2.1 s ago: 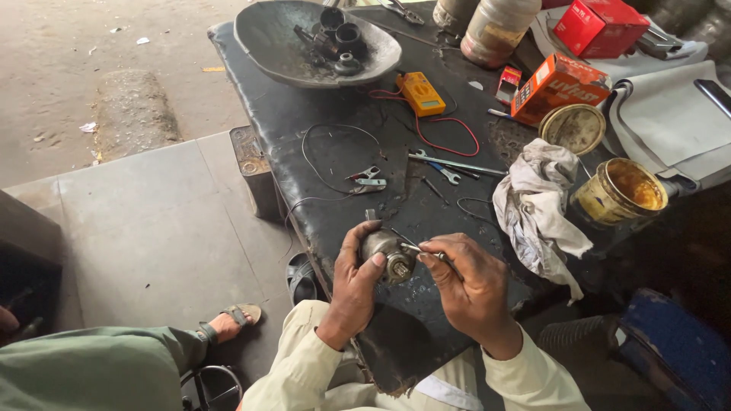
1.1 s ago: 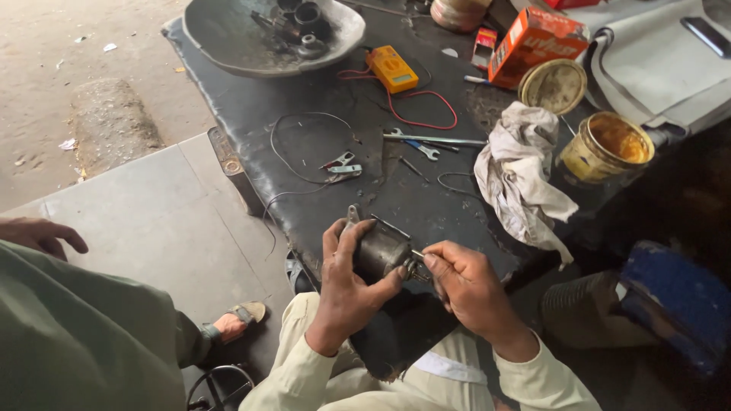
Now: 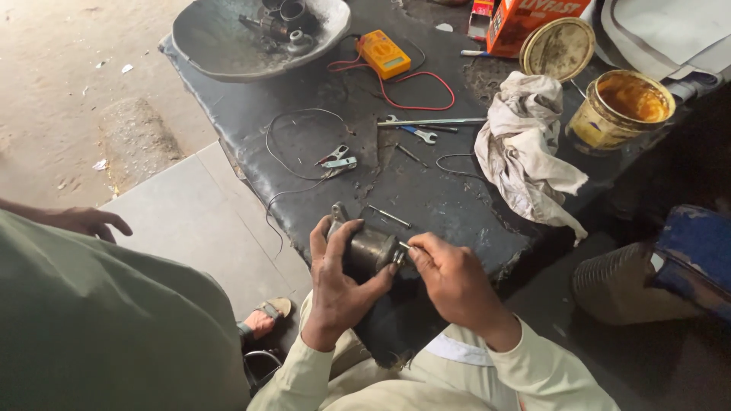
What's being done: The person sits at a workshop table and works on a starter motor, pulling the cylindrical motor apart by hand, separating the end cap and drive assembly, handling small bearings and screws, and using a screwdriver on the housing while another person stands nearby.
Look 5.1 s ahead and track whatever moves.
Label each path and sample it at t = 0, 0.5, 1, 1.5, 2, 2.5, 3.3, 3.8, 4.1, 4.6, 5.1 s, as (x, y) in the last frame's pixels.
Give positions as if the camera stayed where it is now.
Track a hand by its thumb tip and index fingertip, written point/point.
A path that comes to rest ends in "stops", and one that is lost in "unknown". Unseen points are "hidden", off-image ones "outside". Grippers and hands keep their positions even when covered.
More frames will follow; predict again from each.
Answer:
cylindrical starter motor: (368, 248) (369, 246) (363, 248) (348, 243) (364, 244) (360, 234) (364, 234) (364, 232) (367, 229) (356, 219) (354, 215)
long steel through bolt: (405, 245) (403, 245) (397, 245) (409, 221) (402, 230) (393, 241) (393, 241) (393, 241) (393, 241) (393, 241) (413, 227)
left hand: (390, 270)/(356, 220) (389, 269)/(354, 219) (383, 267)/(346, 220) (342, 249)/(334, 213) (340, 232)/(362, 213) (329, 220)/(361, 216) (330, 224)/(362, 218) (329, 223)/(359, 214) (332, 223)/(359, 213) (319, 214)/(351, 205) (320, 202)/(352, 195)
right hand: (411, 251)/(408, 248) (411, 248)/(409, 241) (410, 247)/(407, 244) (411, 232)/(417, 210) (356, 280)/(357, 217) (355, 266)/(361, 207) (351, 265)/(372, 200) (347, 258)/(376, 205) (350, 259)/(370, 206) (416, 236)/(422, 218) (431, 222)/(429, 213)

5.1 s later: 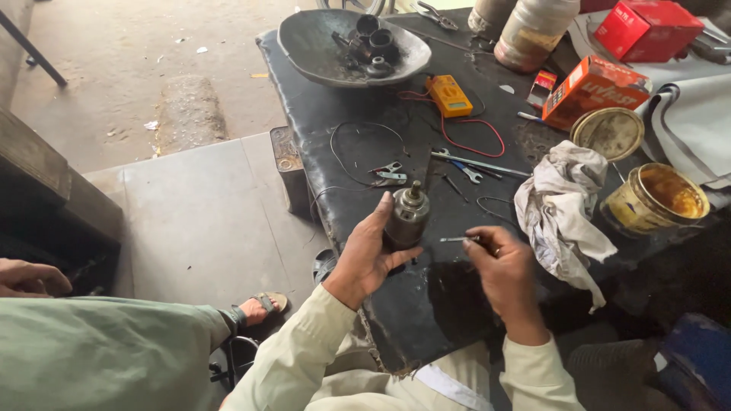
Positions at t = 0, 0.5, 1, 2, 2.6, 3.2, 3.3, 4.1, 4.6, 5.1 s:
long steel through bolt: (459, 239) (412, 318) (416, 283) (425, 204) (419, 200) (418, 218) (417, 221) (416, 244) (431, 194) hidden
left hand: (384, 195)/(408, 199) (390, 201)/(408, 201) (392, 206)/(411, 207) (386, 203)/(405, 202) (387, 202)/(403, 203) (391, 219)/(393, 203) (396, 230)/(392, 207) (387, 225)/(390, 205) (409, 223)/(398, 194) (414, 235)/(407, 197)
right hand: (470, 242)/(470, 234) (431, 243)/(437, 221) (402, 340)/(405, 318) (431, 205)/(439, 191) (417, 207)/(420, 195) (422, 241)/(427, 231) (425, 258)/(433, 250) (422, 249)/(431, 240) (420, 202)/(430, 187) (408, 227)/(413, 159)

